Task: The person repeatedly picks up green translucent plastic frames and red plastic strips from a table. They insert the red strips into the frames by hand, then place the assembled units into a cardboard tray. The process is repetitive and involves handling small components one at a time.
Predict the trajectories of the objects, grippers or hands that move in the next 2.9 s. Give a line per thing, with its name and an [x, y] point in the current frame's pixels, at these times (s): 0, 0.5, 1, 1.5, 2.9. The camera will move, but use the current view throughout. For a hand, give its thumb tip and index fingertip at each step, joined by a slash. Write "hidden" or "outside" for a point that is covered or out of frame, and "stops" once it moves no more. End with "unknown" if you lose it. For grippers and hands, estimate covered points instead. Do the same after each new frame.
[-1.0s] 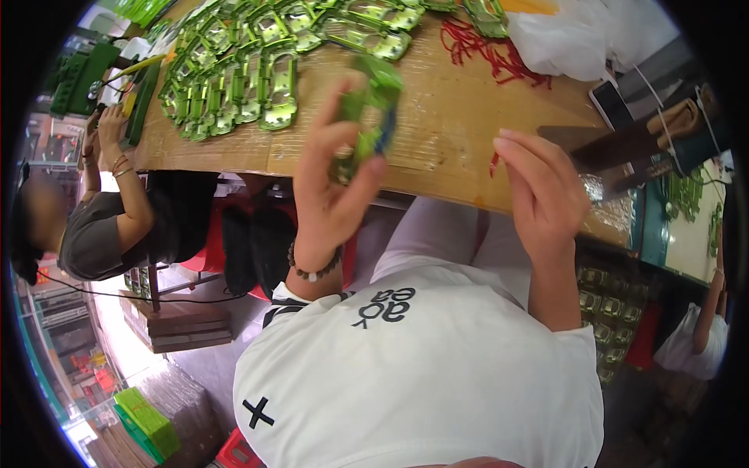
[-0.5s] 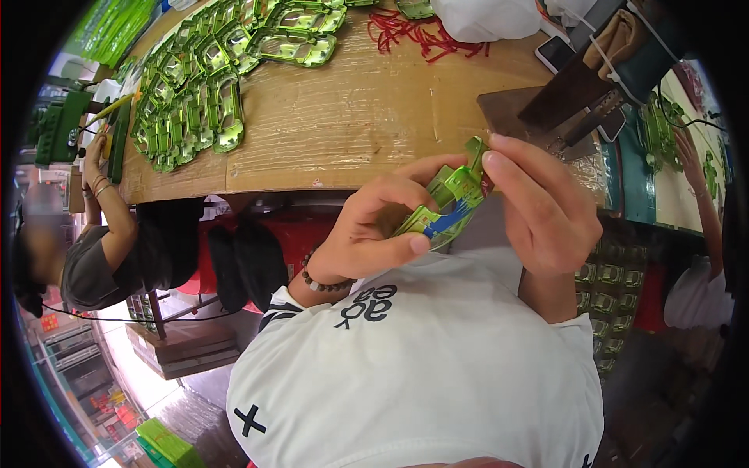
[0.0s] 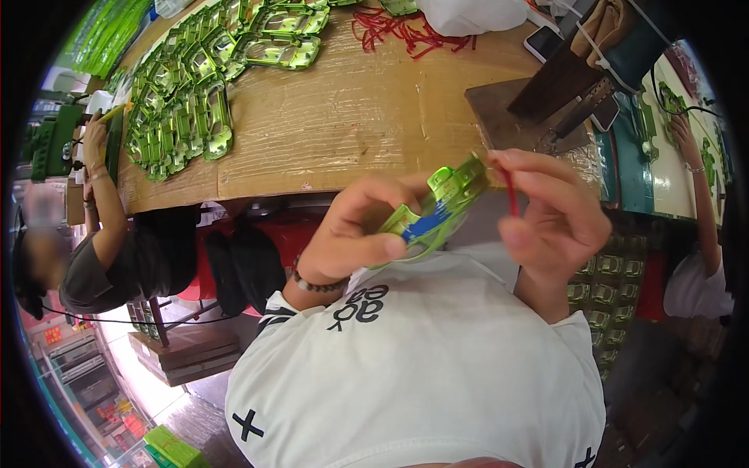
green toy car body shell: [435, 213] [444, 272] [442, 225] [500, 228] [579, 204]
red plastic strip: [509, 190] [488, 195] [470, 200] hidden hidden
left hand: [396, 251]/[413, 213] [386, 242]/[467, 224] [404, 238]/[425, 211] [456, 252]/[464, 189] [495, 196]/[514, 128]
right hand: [501, 234]/[518, 179] [514, 308]/[517, 273] [480, 239]/[500, 202] [533, 184]/[505, 166] [579, 155]/[538, 130]

